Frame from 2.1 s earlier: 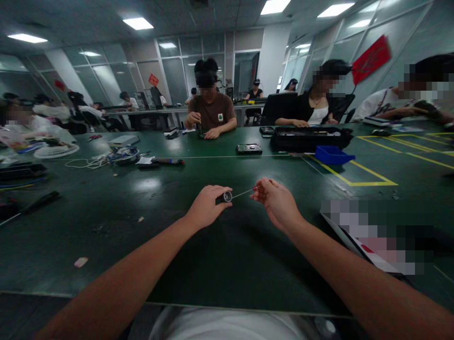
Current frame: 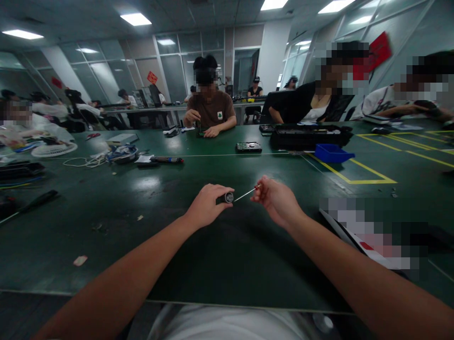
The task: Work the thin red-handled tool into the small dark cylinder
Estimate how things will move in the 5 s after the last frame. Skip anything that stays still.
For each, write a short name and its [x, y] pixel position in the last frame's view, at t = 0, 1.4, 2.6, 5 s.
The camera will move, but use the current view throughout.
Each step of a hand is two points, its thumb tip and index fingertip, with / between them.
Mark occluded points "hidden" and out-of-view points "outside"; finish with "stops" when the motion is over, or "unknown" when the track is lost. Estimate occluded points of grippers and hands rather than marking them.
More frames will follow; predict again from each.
small dark cylinder with silver rim: [226, 197] [221, 191] [188, 181] hidden
small round dark insert: [231, 197] [231, 216] hidden hidden
left hand: [231, 205]/[235, 192] [225, 193]/[227, 186] [198, 171]/[196, 175] unknown

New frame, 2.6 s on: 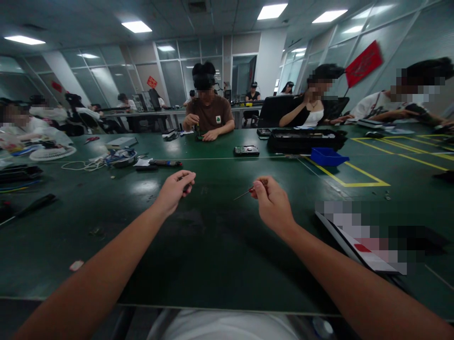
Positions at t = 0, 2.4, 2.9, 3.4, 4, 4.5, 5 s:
thin red-handled screwdriver: [248, 192] [246, 195] [246, 195] [245, 196] [243, 200] [243, 200] [239, 195]
small dark cylinder with silver rim: hidden hidden hidden [70, 187] [205, 195] [219, 204] [216, 201]
right hand: [255, 181]/[251, 186] [251, 184]/[249, 189] [251, 184]/[249, 190] [250, 185]/[248, 190] [241, 191]/[244, 199] [246, 190]/[242, 194] [245, 190]/[241, 188]

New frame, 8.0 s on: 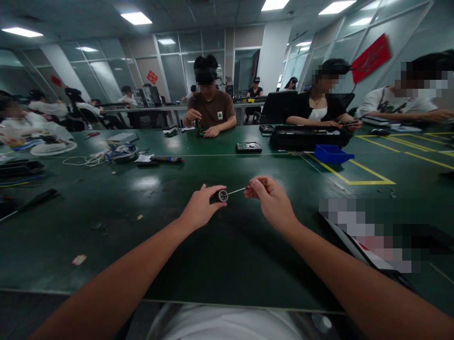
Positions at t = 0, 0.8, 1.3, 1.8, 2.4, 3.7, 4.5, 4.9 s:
right hand: [252, 180]/[249, 183] [246, 190]/[243, 191] [248, 187]/[241, 190] [254, 177]/[251, 186] [253, 179]/[250, 184] [252, 176]/[249, 188] [247, 187]/[242, 191] [249, 187]/[243, 187]

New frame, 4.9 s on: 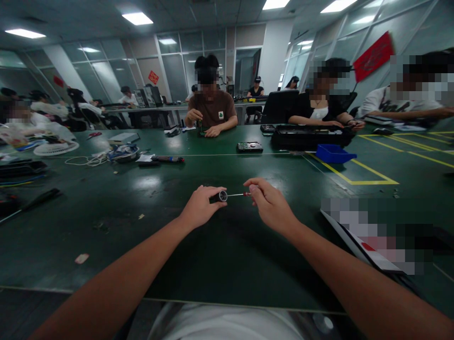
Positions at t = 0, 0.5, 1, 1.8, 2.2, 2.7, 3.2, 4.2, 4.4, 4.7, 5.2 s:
right hand: [251, 186]/[244, 186] [256, 176]/[254, 186] [253, 179]/[251, 185] [247, 188]/[245, 190] [250, 187]/[244, 187] [249, 184]/[248, 184] [256, 176]/[254, 182] [247, 186]/[244, 192] [247, 189]/[241, 186] [249, 187]/[244, 186] [256, 175]/[254, 186]

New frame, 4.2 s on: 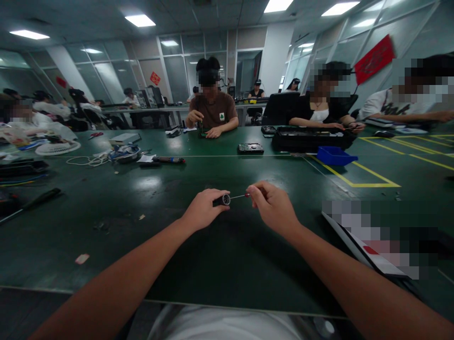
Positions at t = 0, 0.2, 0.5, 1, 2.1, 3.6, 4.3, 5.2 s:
right hand: [249, 188]/[246, 194] [249, 191]/[242, 188] [250, 188]/[245, 188] [258, 177]/[255, 188] [253, 184]/[247, 190] [250, 185]/[249, 190] [253, 185]/[245, 188] [259, 177]/[257, 186]

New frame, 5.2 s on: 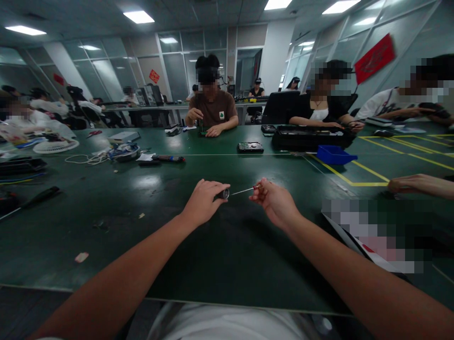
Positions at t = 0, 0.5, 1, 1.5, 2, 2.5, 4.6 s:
small round dark insert: [226, 195] [227, 196] [228, 197] [237, 205] [237, 205] hidden hidden
left hand: [226, 200]/[231, 187] [225, 201]/[231, 189] [227, 203]/[231, 190] [226, 200]/[229, 186] [240, 199]/[234, 201] [236, 206]/[238, 204] unknown

